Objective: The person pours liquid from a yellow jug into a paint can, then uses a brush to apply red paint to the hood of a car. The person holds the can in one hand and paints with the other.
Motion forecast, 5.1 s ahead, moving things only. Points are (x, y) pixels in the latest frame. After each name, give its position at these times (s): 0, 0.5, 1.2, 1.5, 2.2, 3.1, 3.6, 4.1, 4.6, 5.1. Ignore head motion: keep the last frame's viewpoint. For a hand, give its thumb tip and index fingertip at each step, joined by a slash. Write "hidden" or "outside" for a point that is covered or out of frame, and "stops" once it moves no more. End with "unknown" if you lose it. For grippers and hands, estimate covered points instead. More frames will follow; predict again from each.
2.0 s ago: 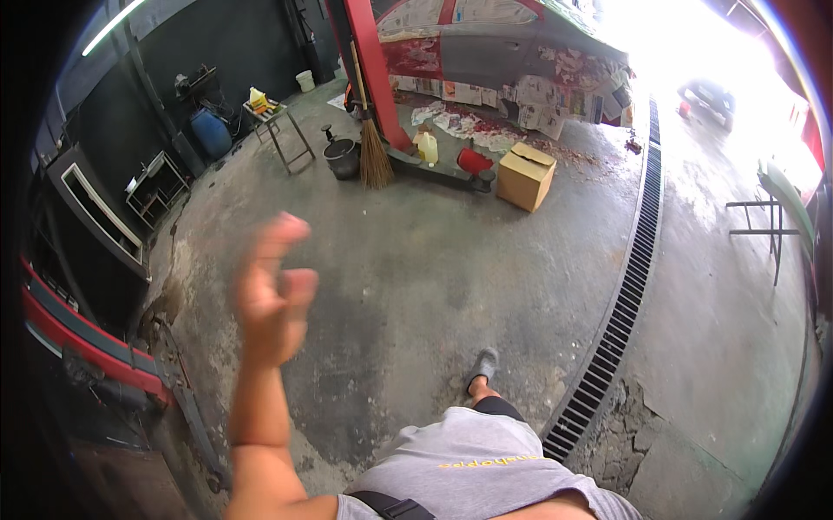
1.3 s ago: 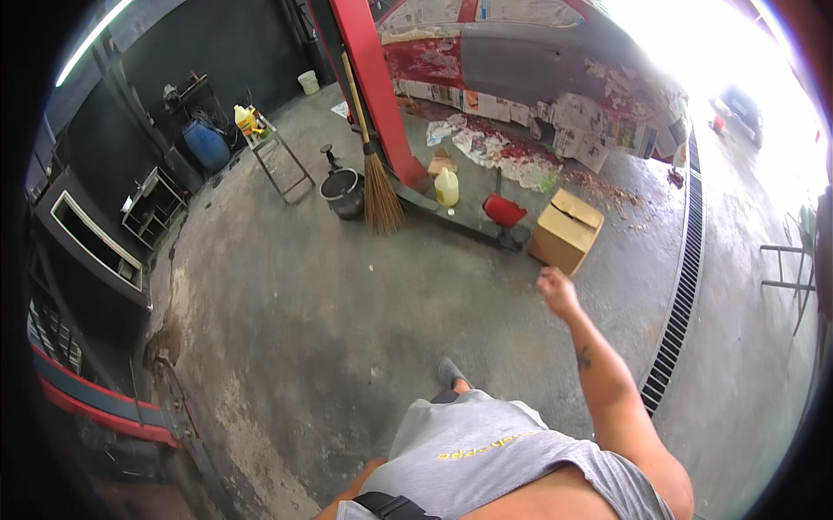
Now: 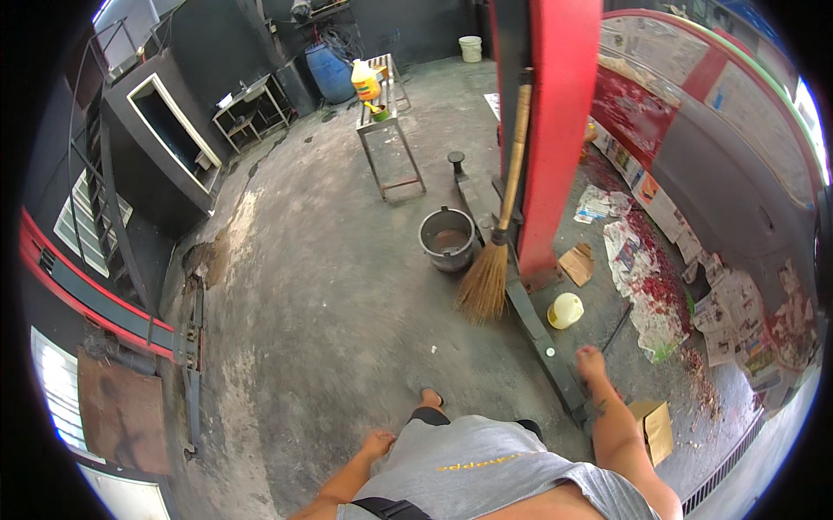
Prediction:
left hand: (395, 437)/(397, 436) (319, 369)/(320, 371) (301, 277)/(302, 280) (316, 258)/(318, 264) (344, 164)/(341, 166) (349, 136)/(345, 139) (371, 69)/(368, 69) (369, 71)/(366, 70) (357, 112)/(356, 111) (363, 134)/(367, 134)
right hand: (576, 352)/(579, 349) (478, 338)/(487, 335) (438, 230)/(446, 233) (430, 194)/(435, 197) (416, 213)/(422, 222) (377, 207)/(377, 213) (378, 177)/(384, 186) (382, 165)/(390, 170) (393, 153)/(400, 157) (399, 129)/(405, 131)

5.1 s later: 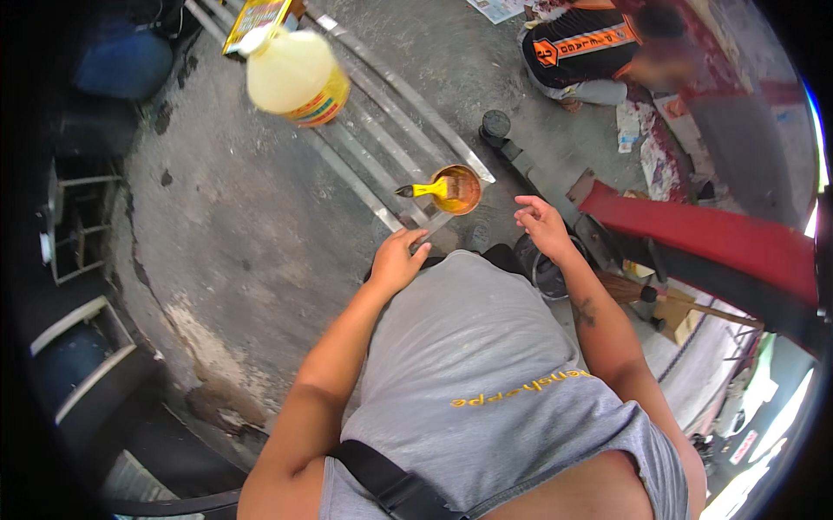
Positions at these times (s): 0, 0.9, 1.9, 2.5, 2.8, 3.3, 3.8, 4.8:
yellow plastic jug: (297, 75) (297, 75) (297, 75) (297, 75) (297, 75) (307, 74) (327, 52) (556, 273)
green paint can: (454, 190) (454, 190) (444, 199) (385, 158) stops
yellow-handled paintbrush: (432, 188) (432, 188) (438, 174) (398, 133) (374, 137) (374, 129) (374, 129) (378, 147)
white jug cap: (252, 43) (252, 43) (252, 43) (252, 43) (252, 43) (252, 43) (286, 6) (613, 258)
left hand: (427, 247)/(424, 233) (446, 247)/(403, 236) (462, 206)/(410, 203) (392, 188)/(369, 142) (383, 193)/(370, 141) (272, 239)/(270, 249) (246, 176)/(249, 197) (364, 158)/(374, 147)
right hand: (519, 214)/(516, 201) (483, 217)/(469, 194) (548, 241)/(541, 220) (504, 182)/(499, 155) (358, 90)/(355, 58) (322, 39)/(300, 38) (317, 50)/(337, 36) (575, 273)/(581, 278)

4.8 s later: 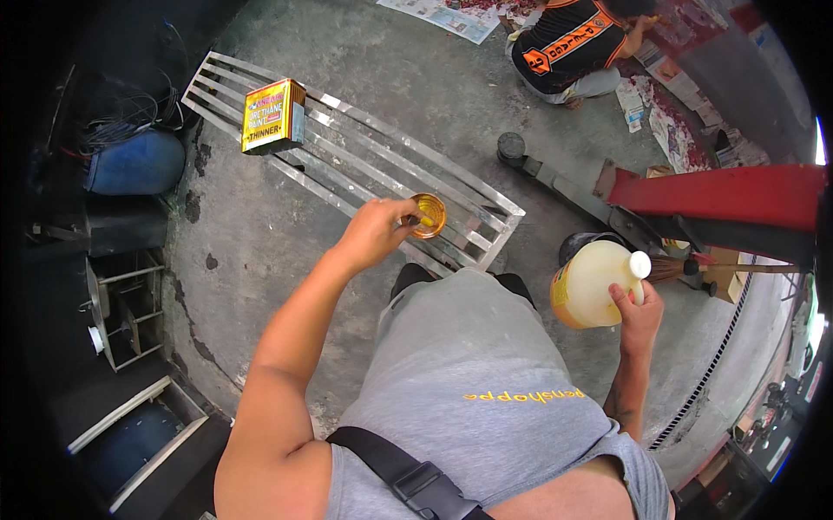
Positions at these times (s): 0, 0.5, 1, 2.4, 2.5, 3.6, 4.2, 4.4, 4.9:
yellow plastic jug: (596, 285) (580, 261) (558, 261) (533, 273) (535, 272) (566, 292) (574, 244) (561, 240) (546, 245)
yellow-handled paintbrush: (418, 218) (404, 222) hidden (406, 232) (406, 232) (406, 232) (406, 232) (406, 232) (399, 218)
white jug cap: (639, 265) (619, 256) (581, 261) (527, 257) (521, 245) (393, 156) stops
left hand: (408, 228)/(413, 216) (373, 236)/(383, 222) (462, 239)/(463, 218) (533, 267)/(535, 238) (533, 254)/(523, 226) (423, 179)/(413, 157) (526, 305)/(520, 199) (422, 246)/(404, 237) (389, 221)/(384, 217)
right hand: (611, 283)/(618, 285) (593, 274)/(599, 271) (571, 280)/(581, 278) (531, 275)/(547, 274) (532, 274)/(546, 275) (578, 293)/(581, 296) (605, 262)/(606, 256) (588, 248)/(592, 249) (565, 250)/(570, 255)

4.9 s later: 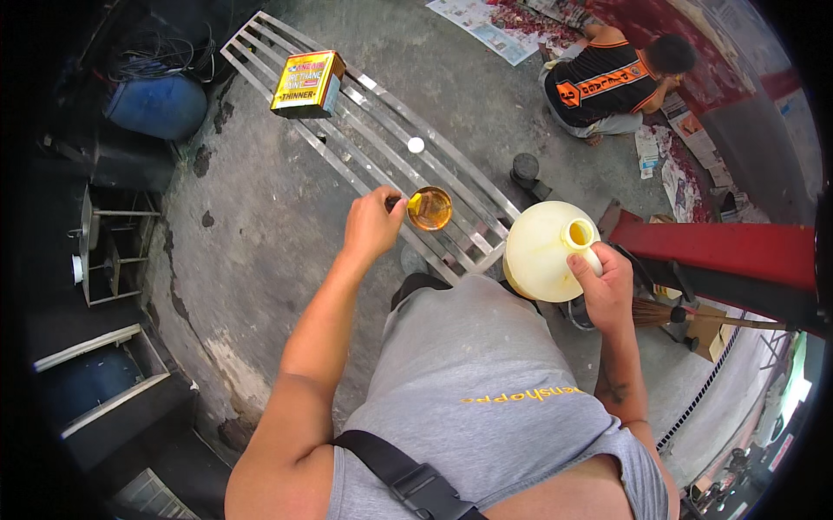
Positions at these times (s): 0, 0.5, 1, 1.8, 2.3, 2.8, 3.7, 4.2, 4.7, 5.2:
yellow plastic jug: (549, 252) (550, 262) (527, 255) (506, 255) (500, 259) (510, 247) (499, 276) stops
left hand: (401, 203)/(396, 199) (405, 190)/(397, 173) (469, 282)/(473, 221) (486, 292)/(468, 221) (480, 296)/(479, 227) (496, 298)/(489, 234) (487, 288)/(512, 289) (486, 286)/(512, 290) (484, 285)/(513, 292) (479, 284)/(511, 291)
right hand: (569, 256)/(572, 264) (566, 267)/(567, 275) (544, 265)/(545, 270) (525, 296)/(534, 267) (515, 290)/(529, 225) (524, 293)/(533, 204) (498, 266)/(503, 238) stops

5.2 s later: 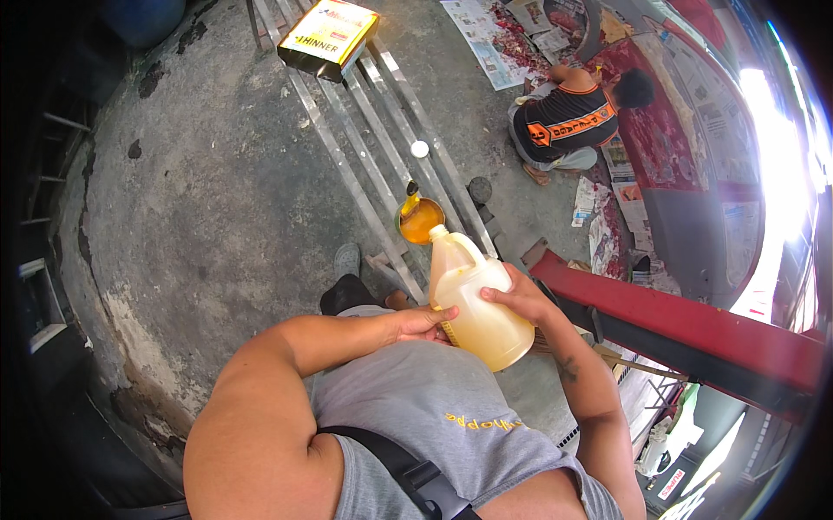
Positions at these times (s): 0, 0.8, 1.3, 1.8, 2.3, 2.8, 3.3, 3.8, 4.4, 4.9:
yellow plastic jug: (479, 302) (478, 302) (479, 300) (474, 293) (491, 274) stops
yellow-handled paintbrush: (411, 201) (411, 201) (411, 201) (411, 201) (411, 201) (411, 201) (411, 201) (411, 201) (424, 211) (413, 164)
left hand: (456, 307)/(472, 314) (455, 308)/(471, 315) (458, 311)/(469, 310) (461, 327)/(459, 273) (456, 299)/(477, 230) (380, 260)/(377, 253) (402, 222)/(390, 222) (405, 221)/(397, 228) (396, 227)/(389, 230) (370, 196)/(363, 208)
right hand: (479, 294)/(480, 270) (478, 295)/(475, 273) (480, 300)/(480, 267) (481, 328)/(499, 260) (475, 316)/(525, 262) (483, 324)/(530, 285) (503, 336)/(541, 301) (496, 334)/(533, 298) (503, 335)/(543, 300) (476, 352)/(510, 310)

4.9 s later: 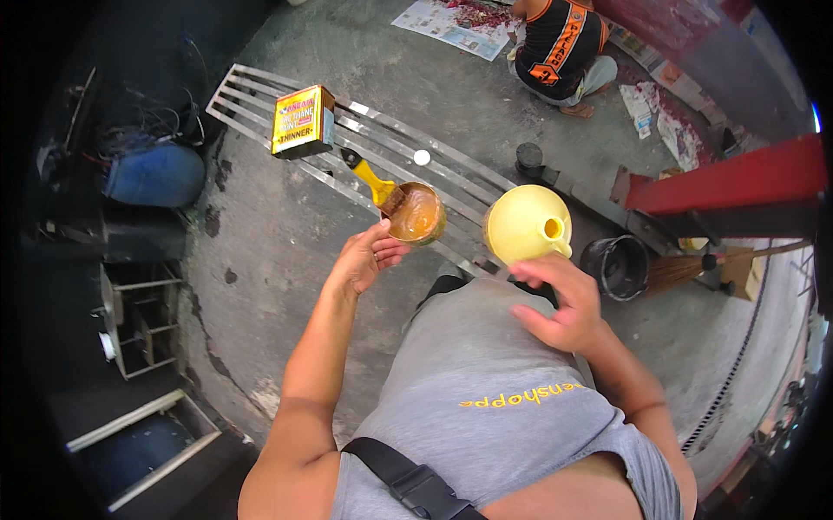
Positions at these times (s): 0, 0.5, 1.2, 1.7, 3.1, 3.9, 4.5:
green paint can: (414, 213) (384, 180) (438, 217) (420, 233) (418, 182) (634, 343) (353, 307)
yellow-handled paintbrush: (374, 182) (321, 130) (393, 155) (358, 166) (316, 126) (622, 302) (240, 293)
left hand: (386, 220)/(396, 231) (326, 179)/(345, 200) (376, 202)/(394, 208) (431, 286)/(404, 171) (404, 234)/(362, 133) (593, 354)/(578, 235) (361, 314)/(284, 237)
right hand: (516, 313)/(522, 257) (408, 250)/(443, 130) (429, 260)/(471, 127) (437, 279)/(464, 136) (511, 394)/(526, 385) (535, 424)/(535, 425) (571, 228)/(543, 220)

